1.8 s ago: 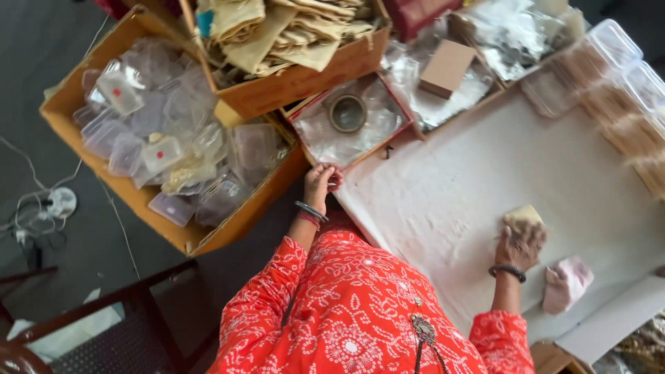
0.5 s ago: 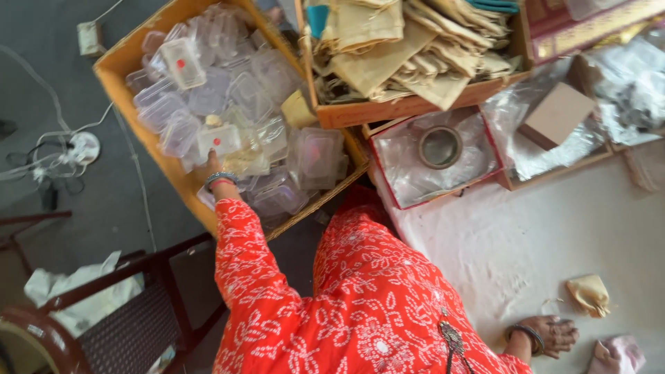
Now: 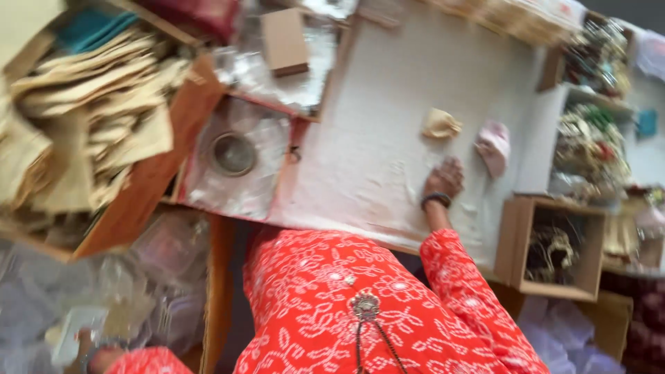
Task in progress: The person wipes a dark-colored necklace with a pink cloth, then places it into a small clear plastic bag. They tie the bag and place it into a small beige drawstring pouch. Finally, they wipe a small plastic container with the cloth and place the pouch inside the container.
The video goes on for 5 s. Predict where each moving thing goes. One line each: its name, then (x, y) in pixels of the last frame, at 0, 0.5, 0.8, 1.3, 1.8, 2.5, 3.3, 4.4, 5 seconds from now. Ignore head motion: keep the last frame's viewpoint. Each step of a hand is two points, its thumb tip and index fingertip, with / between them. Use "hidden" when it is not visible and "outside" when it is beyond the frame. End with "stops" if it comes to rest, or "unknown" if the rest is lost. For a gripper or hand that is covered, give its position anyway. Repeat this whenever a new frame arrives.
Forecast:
pink cloth: (492, 148) (492, 148) (480, 137) (484, 156) (411, 138) (398, 139) (430, 150) (444, 160) (442, 143)
small clear plastic container with red sticker: (127, 311) (220, 259) (275, 227) (397, 144) (393, 145) (403, 146) (404, 152) (416, 150) (411, 156)
right hand: (439, 164)/(452, 155) (460, 168)/(479, 151) (466, 155)/(478, 135) (475, 168)/(481, 158) (400, 157)/(398, 141) (394, 159)/(388, 142) (417, 158)/(424, 146) (432, 163)/(434, 151) (431, 154)/(434, 145)

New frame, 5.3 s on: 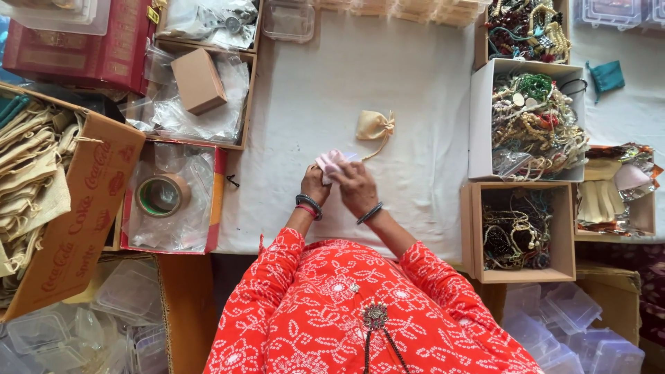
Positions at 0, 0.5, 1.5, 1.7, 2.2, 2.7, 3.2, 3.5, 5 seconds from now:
pink cloth: (335, 163) (371, 147) (330, 178) (363, 166) (379, 162) (383, 129) (337, 148) (338, 140) (341, 141)
small clear plastic container with red sticker: (326, 166) (343, 164) (323, 157) (321, 158) (348, 154) (356, 170) (347, 143) (349, 137) (333, 129)
left hand: (329, 177)/(331, 164) (333, 175)/(335, 159) (311, 150)/(327, 147) (313, 148)/(307, 143) (327, 159)/(323, 140) (334, 148)/(348, 146) (327, 146)/(344, 139) (326, 145)/(343, 135) (323, 137)/(338, 129)
right hand: (342, 179)/(333, 170) (375, 157)/(371, 145) (347, 193)/(333, 181) (361, 182)/(357, 173) (379, 153)/(378, 151) (380, 142)/(383, 134) (343, 169)/(337, 148) (347, 158)/(339, 139) (347, 159)/(345, 137)

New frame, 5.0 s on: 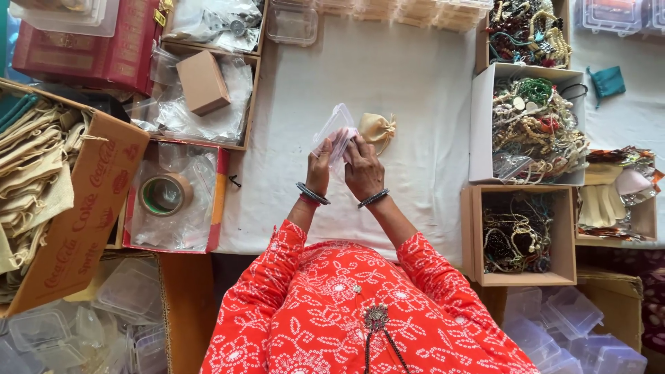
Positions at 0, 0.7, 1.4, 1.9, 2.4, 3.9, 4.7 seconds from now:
pink cloth: (344, 143) (330, 159) (339, 184) (344, 162) (369, 157) (332, 147) (385, 159)
small clear plastic container with red sticker: (336, 131) (326, 128) (320, 128) (318, 142) (335, 147) (332, 143) (329, 158)
left hand: (326, 139)/(341, 131) (319, 126)/(332, 126) (296, 129)/(314, 123) (292, 142)/(309, 132) (315, 141)/(333, 140) (321, 151)/(335, 151) (324, 150)/(324, 139)
right hand: (349, 161)/(347, 139) (333, 179)/(321, 164) (351, 181)/(343, 166) (350, 178)/(346, 150) (379, 149)/(377, 134) (336, 171)/(327, 155) (385, 163)/(384, 151)

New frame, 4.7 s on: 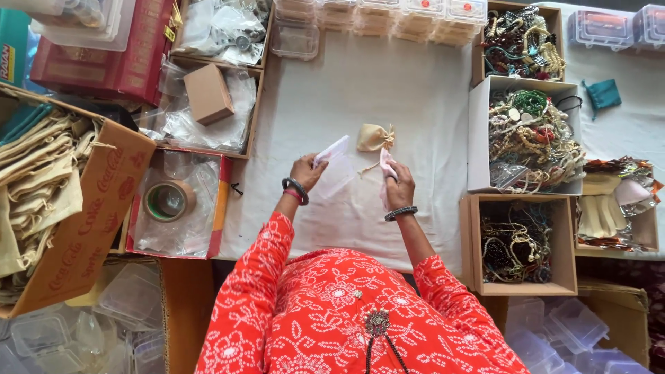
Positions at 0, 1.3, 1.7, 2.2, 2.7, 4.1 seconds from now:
pink cloth: (387, 169) (337, 206) (348, 167) (342, 201) (336, 162) (349, 189)
small clear plastic container with red sticker: (332, 169) (339, 151) (354, 148) (336, 151) (346, 154) (338, 166)
left hand: (327, 161)/(328, 151) (328, 147)/(335, 142) (344, 148)/(350, 145) (324, 151)/(332, 144) (318, 153)/(340, 153) (319, 155)/(334, 158)
right hand: (387, 173)/(386, 161) (335, 191)/(329, 174) (353, 183)/(345, 165) (342, 193)/(330, 183) (344, 178)/(333, 161) (353, 189)/(343, 174)

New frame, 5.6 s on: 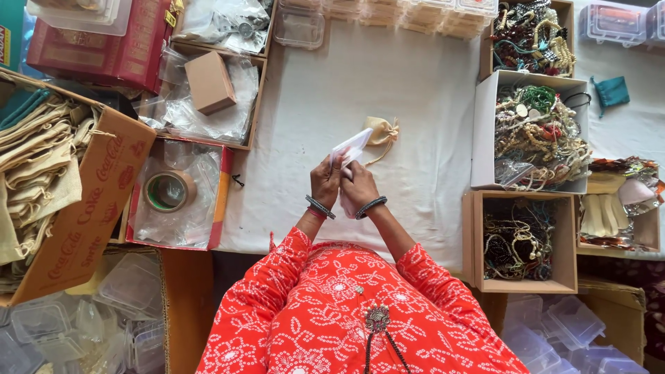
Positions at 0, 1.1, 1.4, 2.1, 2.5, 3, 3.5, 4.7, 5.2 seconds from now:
pink cloth: (348, 189) (350, 157) (343, 181) (360, 163) (382, 169) (363, 192) (352, 189) (443, 198) (443, 198)
small clear plastic container with red sticker: (351, 149) (360, 151) (353, 149) (349, 149) (336, 162) (326, 160) (345, 158) (346, 140) (346, 140)
left hand: (341, 156)/(346, 145) (334, 154)/(349, 151) (324, 150)/(342, 146) (338, 148)/(341, 148) (304, 144)/(322, 144) (296, 146)/(308, 149) (330, 141)/(345, 140) (331, 162)/(308, 144) (335, 179)/(326, 161)
right hand: (344, 172)/(348, 170) (353, 161)/(352, 143) (345, 177)/(338, 150) (363, 174)/(359, 153) (389, 163)/(389, 150) (372, 184)/(366, 169) (364, 162)/(350, 155) (406, 150)/(409, 138) (386, 143)/(393, 135)

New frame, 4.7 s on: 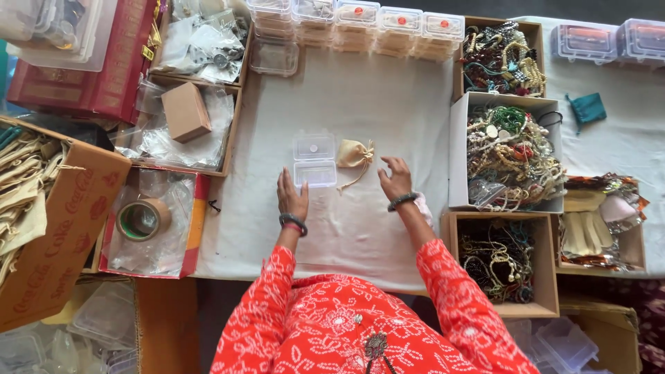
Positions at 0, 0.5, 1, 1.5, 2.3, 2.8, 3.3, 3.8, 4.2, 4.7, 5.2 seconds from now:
small beige drawstring pouch: (353, 154) (352, 153) (316, 174) (311, 176) (320, 181) stops
left hand: (307, 182)/(284, 166) (311, 199)/(302, 181) (310, 203)/(311, 186) (313, 203)/(315, 185) (317, 202)/(318, 194) (319, 203)/(321, 195) (320, 204)/(325, 187) (318, 204)/(326, 191) (316, 207)/(325, 191) (322, 205)/(318, 182) (323, 200)/(322, 185)
right hand: (381, 169)/(383, 157) (362, 162)/(369, 155) (333, 176)/(336, 169) (328, 186)/(330, 178) (352, 171)/(354, 158) (341, 171)/(342, 169) (365, 182)/(363, 176) (361, 191)/(362, 186) (338, 191)/(337, 185) (339, 185)/(331, 175) (341, 184)/(336, 176)

